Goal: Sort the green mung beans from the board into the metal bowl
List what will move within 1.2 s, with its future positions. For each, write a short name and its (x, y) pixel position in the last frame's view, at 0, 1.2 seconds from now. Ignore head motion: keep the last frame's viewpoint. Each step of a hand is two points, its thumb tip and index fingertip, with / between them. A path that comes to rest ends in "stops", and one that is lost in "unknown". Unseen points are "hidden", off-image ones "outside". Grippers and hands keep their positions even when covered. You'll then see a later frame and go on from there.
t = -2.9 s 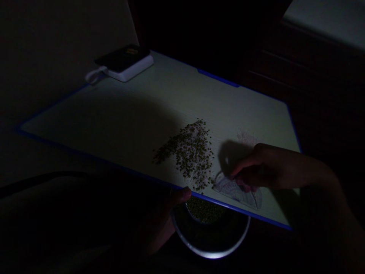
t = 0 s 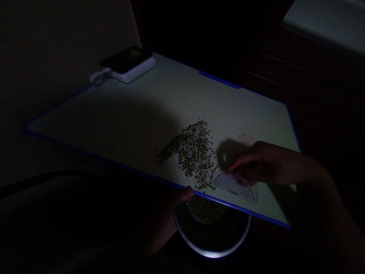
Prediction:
clear plastic protractor: (235, 185) (233, 193)
right hand: (239, 179)/(231, 181) (236, 187)/(226, 188)

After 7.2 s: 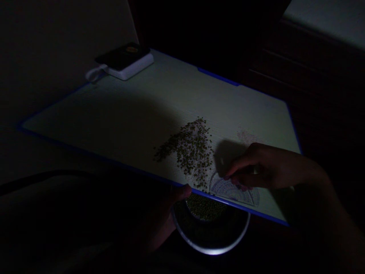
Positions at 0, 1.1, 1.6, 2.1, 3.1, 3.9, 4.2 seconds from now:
clear plastic protractor: (234, 190) (231, 194) (241, 184) (232, 178) (234, 164) (232, 153) (229, 146)
metal bowl: (210, 219) (211, 220) (209, 220) (207, 220) (184, 200) (174, 193) (172, 195)
left hand: (187, 185)/(191, 178) (189, 186)/(196, 176) (186, 188)/(190, 175) (184, 187)/(188, 180) (162, 181)/(163, 169) (161, 173)/(167, 167) (160, 173)/(167, 167)
right hand: (234, 185)/(227, 187) (233, 190)/(224, 190) (244, 178)/(239, 180) (233, 171)/(232, 176) (237, 156)/(234, 158) (238, 147)/(236, 144) (232, 141)/(231, 133)

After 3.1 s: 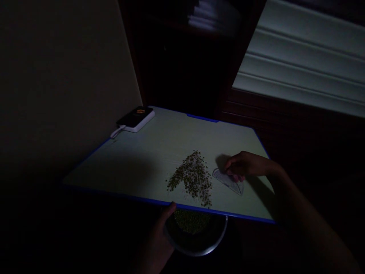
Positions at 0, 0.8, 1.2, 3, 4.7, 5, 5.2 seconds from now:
clear plastic protractor: (228, 181) (226, 173) (222, 168) (251, 177) (225, 164) (212, 153) (211, 155)
metal bowl: (196, 228) (186, 220) (185, 222) hidden hidden hidden hidden
left hand: (173, 212)/(171, 202) (172, 203)/(176, 197) (173, 202)/(176, 197) unknown
right hand: (229, 175)/(227, 177) (228, 168)/(227, 165) (223, 164)/(221, 158) (260, 178)/(253, 179) (235, 168)/(230, 161) (219, 151)/(213, 147) (218, 153)/(212, 149)

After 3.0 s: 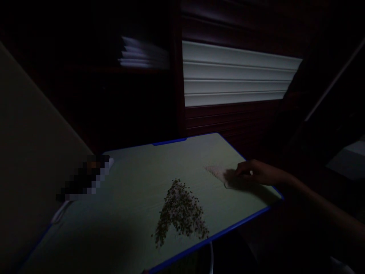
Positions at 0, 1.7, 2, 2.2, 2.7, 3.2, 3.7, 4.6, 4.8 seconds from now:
clear plastic protractor: (233, 180) (208, 180) (192, 175) (192, 178) (206, 197) (228, 198) (220, 214) (220, 220) (219, 221)
metal bowl: hidden hidden hidden hidden (210, 270) outside (219, 271) stops
right hand: (239, 178)/(235, 180) (217, 179)/(211, 174) (197, 170)/(190, 169) (197, 172)/(190, 171) (212, 191)/(203, 190) (238, 194)/(231, 190) (230, 209)/(219, 201) (227, 214)/(219, 212) (228, 215)/(221, 215)

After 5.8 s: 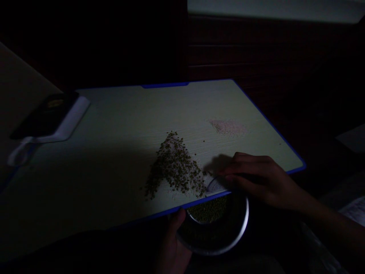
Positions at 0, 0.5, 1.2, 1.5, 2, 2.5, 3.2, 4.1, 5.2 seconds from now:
clear plastic protractor: (218, 186) (217, 190) (221, 180) (221, 187) (223, 178) (221, 182) (223, 164) (225, 172) (226, 180)
left hand: (182, 207)/(186, 193) (182, 208)/(180, 193) (182, 208)/(183, 190) (181, 208)/(181, 194) (182, 208)/(181, 193) (180, 209)/(177, 195) (182, 208)/(183, 192) stops
right hand: (230, 179)/(217, 176) (231, 183)/(219, 183) (235, 177)/(222, 174) (235, 181)/(222, 180) (236, 175)/(225, 172) (234, 179)/(222, 177) (239, 166)/(230, 159) (239, 171)/(230, 168) (238, 175)/(227, 174)

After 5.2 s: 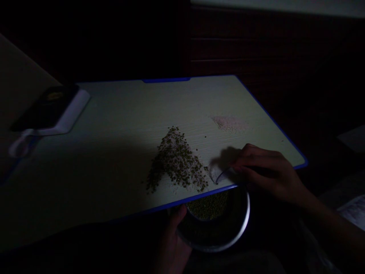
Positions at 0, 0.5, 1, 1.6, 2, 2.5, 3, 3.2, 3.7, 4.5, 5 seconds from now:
clear plastic protractor: (227, 175) (226, 180) (218, 151) (226, 165) (226, 165) (228, 168) (228, 174) (225, 174) (223, 187) (228, 129) (213, 134)
metal bowl: (210, 214) (210, 213) (210, 215) (210, 215) (211, 214) (210, 215) (210, 216) (211, 214) (210, 217) (208, 220) (204, 218)
left hand: (183, 203)/(184, 186) (183, 203)/(183, 187) (181, 204)/(177, 187) (182, 205)/(178, 187) (185, 203)/(184, 186) (185, 204)/(187, 188) (184, 204)/(185, 191) (184, 204)/(186, 190) (185, 205)/(186, 191) (184, 211)/(187, 203) (181, 212)/(183, 204)
right hand: (239, 171)/(228, 170) (241, 178)/(230, 176) (235, 156)/(224, 148) (244, 161)/(235, 160) (244, 165)/(233, 161) (244, 166)/(235, 164) (244, 172)/(234, 170) (242, 174)/(230, 172) (242, 183)/(230, 180) (242, 136)/(232, 130) (227, 132)/(217, 132)

